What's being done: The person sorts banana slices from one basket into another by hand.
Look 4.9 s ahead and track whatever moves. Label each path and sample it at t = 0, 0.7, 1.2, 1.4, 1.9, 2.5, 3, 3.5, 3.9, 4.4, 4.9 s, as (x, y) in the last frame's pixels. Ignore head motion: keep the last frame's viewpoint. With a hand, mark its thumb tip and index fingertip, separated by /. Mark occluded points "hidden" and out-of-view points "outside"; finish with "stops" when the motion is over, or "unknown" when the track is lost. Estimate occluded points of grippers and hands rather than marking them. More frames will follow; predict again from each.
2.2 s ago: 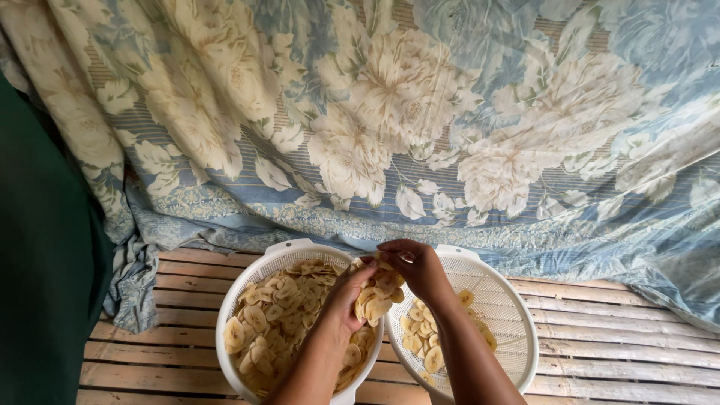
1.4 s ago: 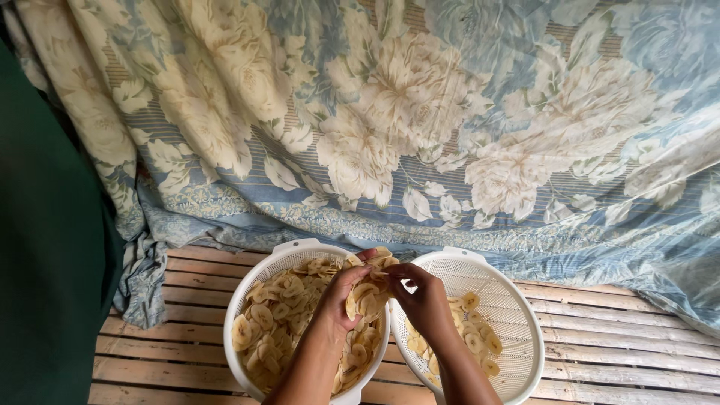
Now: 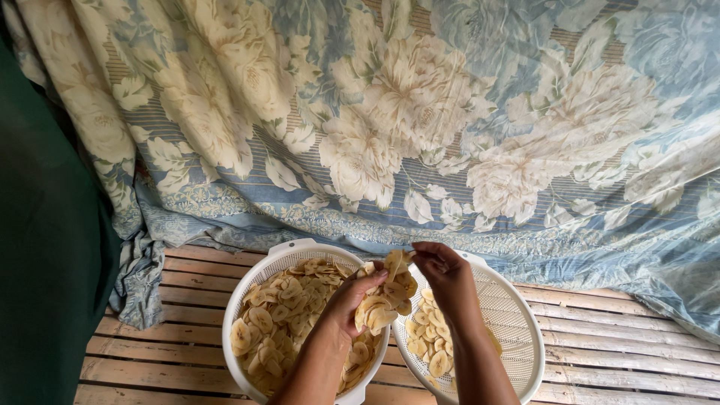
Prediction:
handful of banana slices: (384, 297) (393, 308) (378, 299) (379, 300) (383, 298) (377, 293) (379, 279) (380, 278) (380, 293) (387, 298) (388, 303)
left hand: (384, 273)/(398, 275) (401, 283)/(411, 285) (373, 262)/(390, 264) (379, 271)/(392, 268) (378, 271)/(390, 265) (368, 263)/(380, 259) (358, 262)/(375, 257) (357, 262)/(373, 259) (370, 261)/(385, 265) (387, 279)/(398, 272) (393, 278)/(401, 274)
right hand: (415, 261)/(412, 248) (409, 272)/(409, 255) (403, 299)/(402, 280) (398, 295)/(396, 281) (443, 281)/(444, 272) (443, 293)/(438, 281) (353, 320)/(349, 303) (353, 311)/(352, 296) (404, 264)/(411, 252) (436, 260)/(438, 251) (413, 270)/(413, 256)

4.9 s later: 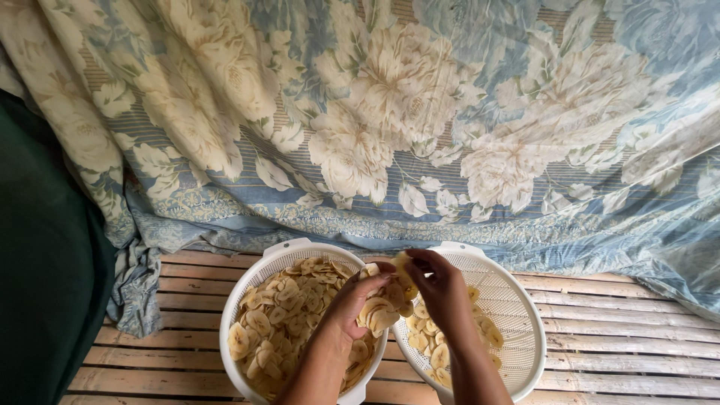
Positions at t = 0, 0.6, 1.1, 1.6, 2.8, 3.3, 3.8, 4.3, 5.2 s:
handful of banana slices: (384, 299) (381, 289) (386, 286) (394, 285) (382, 273) (380, 273) (385, 276) (388, 282) (398, 298)
broad banana slice: hidden hidden (399, 262) (407, 247) hidden hidden hidden hidden hidden
left hand: (387, 274)/(396, 270) (367, 259)/(386, 262) (363, 253)/(392, 259) (370, 256)/(392, 263) (383, 268)/(383, 259) (388, 271)/(384, 263) (383, 267)/(381, 263) (395, 274)/(394, 270) (395, 287)/(403, 278)
right hand: (407, 266)/(407, 251) (387, 298)/(386, 287) (413, 254)/(410, 254) (427, 245)/(422, 242) (406, 287)/(404, 269) (401, 279)/(401, 267) (431, 261)/(432, 252) (405, 274)/(408, 261) (416, 297)/(406, 269)

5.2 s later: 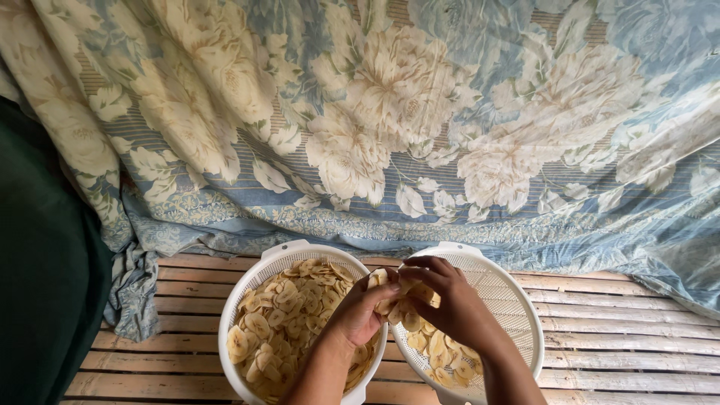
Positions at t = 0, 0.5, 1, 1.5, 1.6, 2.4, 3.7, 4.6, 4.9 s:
handful of banana slices: (397, 298) (403, 294) (397, 288) (394, 289) (395, 284) (387, 278) (394, 279) (355, 259) (370, 269)
banana slice: hidden (418, 271) (473, 270) hidden hidden hidden hidden hidden hidden
left hand: (393, 287)/(402, 278) (402, 281)/(406, 280) (391, 281)/(393, 272) (392, 280)/(395, 272) (393, 278)/(393, 270) (390, 278)/(388, 260) (396, 286)/(394, 264) (351, 264)/(348, 240) (373, 276)/(371, 251)
right hand: (415, 297)/(405, 269) (422, 269)/(415, 267) (474, 263)/(473, 260) (416, 277)/(415, 262) (446, 268)/(442, 260) (427, 284)/(427, 277) (440, 277)/(440, 267) (378, 329)/(372, 319) (389, 274)/(392, 253)

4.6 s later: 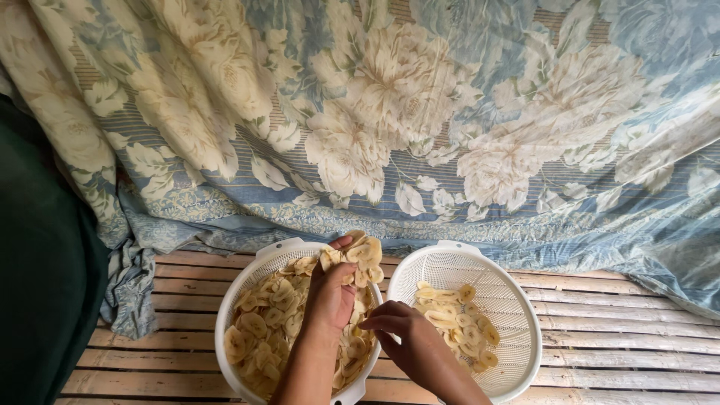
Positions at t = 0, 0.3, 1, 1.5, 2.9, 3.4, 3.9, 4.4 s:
handful of banana slices: (356, 259) (370, 268) (374, 270) (377, 274) (389, 281) (379, 275) (349, 265) (358, 274)
left hand: (351, 264)/(349, 239) (373, 276)/(372, 251) (375, 276)/(371, 250) (383, 276)/(376, 255) (393, 286)/(392, 264) (380, 281)/(378, 256) (347, 272)/(342, 242) (359, 287)/(357, 252)
right hand: (378, 329)/(373, 319) (390, 275)/(393, 253) (447, 265)/(453, 248) (446, 278)/(451, 274) (449, 269)/(447, 261) (390, 305)/(395, 287) (366, 327)/(365, 321) (380, 300)/(382, 286)

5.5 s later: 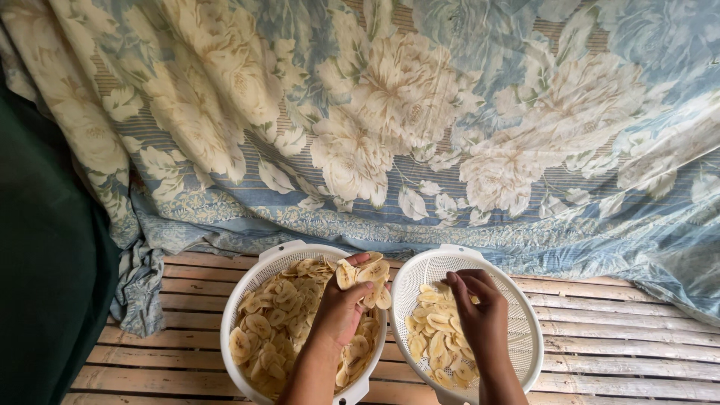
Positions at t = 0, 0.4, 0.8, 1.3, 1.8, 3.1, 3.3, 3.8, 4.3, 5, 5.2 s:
handful of banana slices: (366, 279) (372, 278) (373, 283) (381, 291) (381, 292) (384, 294) (384, 292) (383, 290) (385, 293) (381, 287) (379, 287)
banana slice: hidden hidden hidden hidden hidden (398, 287) (422, 283) hidden hidden hidden hidden
left hand: (370, 285)/(369, 258) (375, 287)/(375, 260) (376, 290)/(375, 263) (392, 298)/(388, 270) (386, 296)/(386, 270) (394, 298)/(393, 276) (396, 294)/(391, 277) (390, 300)/(392, 273) (394, 302)/(394, 278) (385, 286)/(386, 266) (386, 285)/(385, 267)
right hand: (446, 284)/(443, 280) (387, 314)/(379, 295) (410, 296)/(405, 295) (409, 295)/(406, 296) (446, 287)/(450, 278) (412, 296)/(407, 284) (435, 287)/(432, 272) (399, 311)/(395, 291) (403, 311)/(403, 291) (411, 316)/(402, 293) (409, 308)/(401, 293)

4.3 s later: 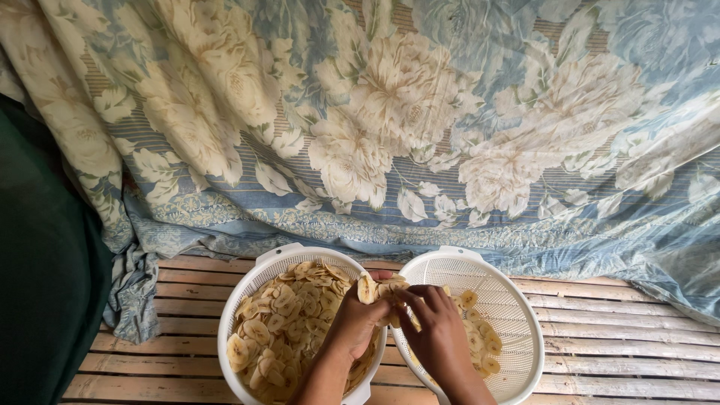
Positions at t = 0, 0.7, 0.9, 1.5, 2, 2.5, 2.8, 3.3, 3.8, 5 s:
banana slice: hidden hidden hidden hidden hidden hidden (405, 288) (441, 273) hidden hidden
left hand: (390, 304)/(390, 279) (382, 288)/(382, 268) (382, 287)/(381, 269) (389, 296)/(390, 274) (396, 296)/(399, 279) (397, 294)/(400, 283) (397, 296)/(402, 280) (395, 293)/(398, 289) (401, 300)/(401, 295) (389, 306)/(394, 276)
right hand: (400, 313)/(399, 292) (407, 318)/(399, 295) (405, 310)/(398, 295) (450, 280)/(440, 285) (415, 299)/(410, 283) (409, 304)/(410, 293) (414, 298)/(409, 292) (455, 280)/(452, 271) (424, 288)/(421, 285) (419, 302)/(419, 288)

